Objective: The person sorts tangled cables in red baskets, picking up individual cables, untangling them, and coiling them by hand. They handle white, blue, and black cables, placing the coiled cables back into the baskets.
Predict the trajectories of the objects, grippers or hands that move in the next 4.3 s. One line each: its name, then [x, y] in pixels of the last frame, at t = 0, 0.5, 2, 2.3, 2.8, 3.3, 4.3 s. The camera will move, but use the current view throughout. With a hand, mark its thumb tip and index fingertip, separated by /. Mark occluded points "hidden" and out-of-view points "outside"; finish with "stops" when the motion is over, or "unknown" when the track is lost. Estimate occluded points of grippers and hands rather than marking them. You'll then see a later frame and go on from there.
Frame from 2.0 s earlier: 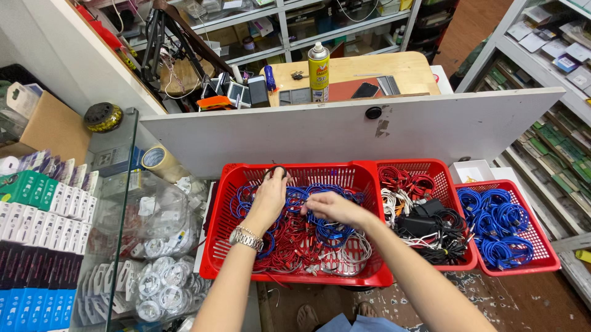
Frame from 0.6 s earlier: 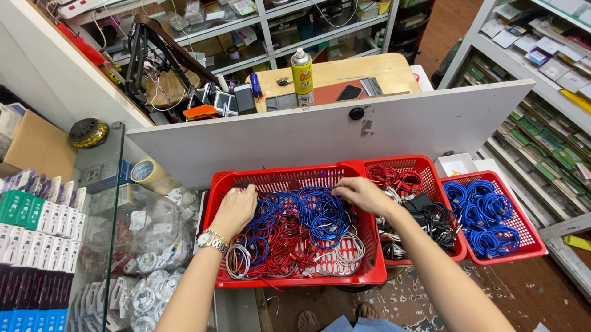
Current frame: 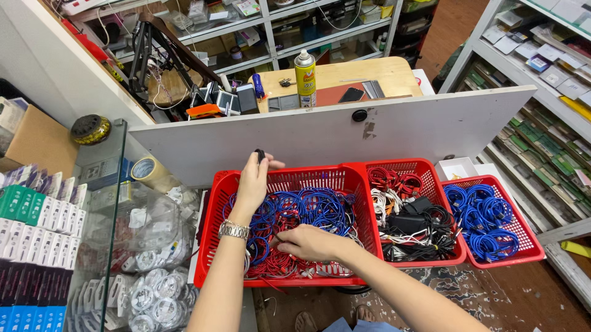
black cable: [260, 157] [283, 174] [324, 173] [330, 175] [354, 182] [420, 186] [398, 193]
left hand: [264, 159]/[269, 161] [267, 162]/[281, 175] [314, 173]/[320, 170] [321, 173]/[327, 170] [350, 182]/[351, 179] [402, 188]/[398, 178] [392, 199]/[394, 191]
right hand: [281, 246]/[279, 246] [312, 174]/[307, 180] [339, 167]/[332, 164] [346, 169]/[342, 167] [354, 191]/[350, 190] [426, 184]/[420, 174] [398, 196]/[398, 188]

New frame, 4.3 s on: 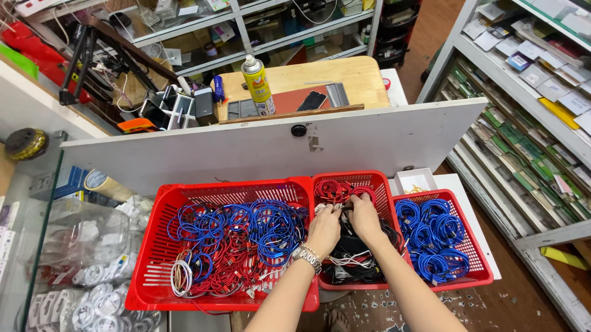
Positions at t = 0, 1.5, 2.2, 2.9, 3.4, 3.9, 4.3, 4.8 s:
white USB cable: [181, 277] [192, 223] [233, 229] [228, 211] [240, 240] [231, 234] [220, 214] [213, 239]
left hand: [336, 220]/[340, 211] [167, 226]/[180, 223] [201, 224]/[199, 212] [141, 223]/[154, 221] [228, 219]/[235, 230] [202, 226]/[211, 238] [158, 227]/[166, 230] [196, 226]/[205, 231]
right hand: [349, 213]/[350, 205] [200, 219]/[204, 211] [233, 214]/[229, 212] [305, 209]/[306, 220] [243, 218]/[241, 214] [230, 212]/[229, 211] [248, 201]/[246, 198] [206, 246]/[203, 242]

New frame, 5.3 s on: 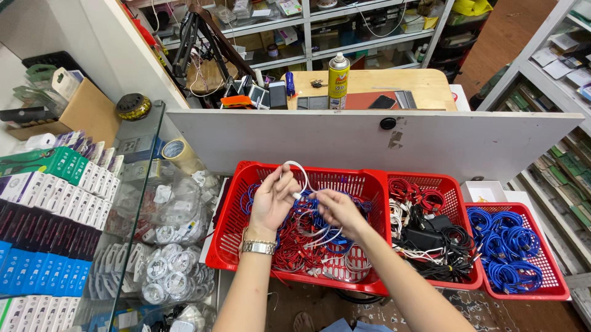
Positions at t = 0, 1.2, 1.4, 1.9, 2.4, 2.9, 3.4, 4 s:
white USB cable: [303, 196] [280, 184] [257, 164] [244, 164] [298, 173] [277, 161] [305, 175] [292, 165]
left hand: [277, 165]/[286, 169] [252, 191]/[252, 202] [220, 159]/[224, 162] [244, 155]/[243, 156] [281, 162]/[286, 174] [281, 156]/[284, 158] [292, 162]/[302, 171] [295, 159]/[300, 161]
right hand: [318, 195]/[310, 199] [391, 163]/[383, 167] [383, 176]/[376, 182] [355, 203]/[358, 220] [372, 169]/[363, 176] [304, 228]/[304, 239] [325, 197]/[320, 202] [306, 198]/[305, 207]

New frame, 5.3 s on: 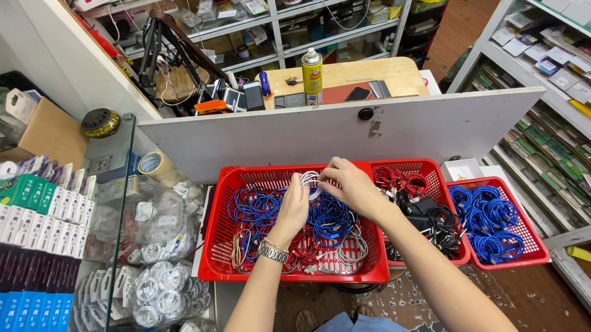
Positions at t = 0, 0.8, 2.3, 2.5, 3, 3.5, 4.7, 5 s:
white USB cable: [310, 184] [314, 196] [414, 190] [413, 190] [409, 194] [414, 192] stops
left hand: [306, 182]/[307, 185] [312, 189]/[314, 188] [411, 200]/[403, 187] [415, 198]/[409, 188] [408, 198]/[410, 189] [401, 195]/[411, 183] [339, 194]/[343, 191] [350, 191]/[353, 188]
right hand: [319, 185]/[322, 178] [330, 181]/[322, 176] [418, 191]/[414, 183] [413, 190]/[410, 185] [407, 193]/[405, 192] [418, 186]/[413, 187] [351, 191]/[350, 190] [360, 191]/[359, 190]

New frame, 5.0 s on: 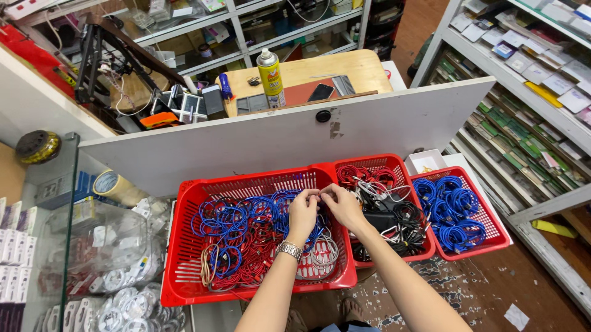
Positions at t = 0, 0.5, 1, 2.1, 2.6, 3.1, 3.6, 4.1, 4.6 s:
white USB cable: [376, 192] [376, 192] [384, 185] [364, 188] [279, 188] [170, 207] [231, 224] [237, 223] [224, 203]
left hand: [315, 196]/[318, 192] [355, 183]/[353, 182] [369, 187]/[366, 197] [347, 188]/[348, 191] [257, 179]/[264, 185] [148, 201]/[156, 196] [231, 222]/[232, 234] [215, 209]/[221, 219] [201, 196]/[209, 199]
right hand: [324, 196]/[324, 194] [406, 182]/[410, 177] [397, 179]/[398, 175] [389, 172]/[391, 171] [325, 174]/[329, 183] [244, 238]/[240, 243] [251, 200]/[247, 200] [279, 174]/[281, 178] [265, 215]/[258, 215]

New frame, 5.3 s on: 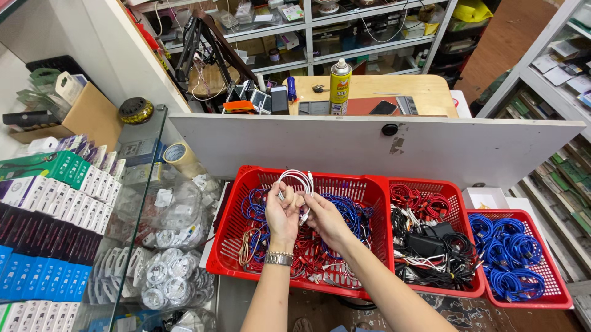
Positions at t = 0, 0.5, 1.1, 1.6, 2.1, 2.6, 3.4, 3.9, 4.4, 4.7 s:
white USB cable: [296, 187] [310, 214] [314, 208] [320, 199] [317, 196] [327, 192] [396, 211] [418, 214] [417, 213] [422, 212]
left hand: [275, 183]/[284, 191] [318, 187]/[315, 181] [313, 193]/[317, 201] [313, 182]/[318, 188] [313, 180]/[308, 167] [313, 177]/[321, 176] [392, 195]/[394, 195] [406, 211]/[395, 202] [398, 200]/[398, 194] [401, 197]/[399, 191]
right hand: [309, 195]/[297, 198] [317, 207]/[323, 206] [343, 190]/[347, 190] [342, 194]/[327, 200] [322, 211]/[331, 191] [347, 186]/[335, 186] [408, 209]/[403, 197] [425, 209]/[418, 204] [429, 208]/[419, 194] [432, 200]/[426, 195]

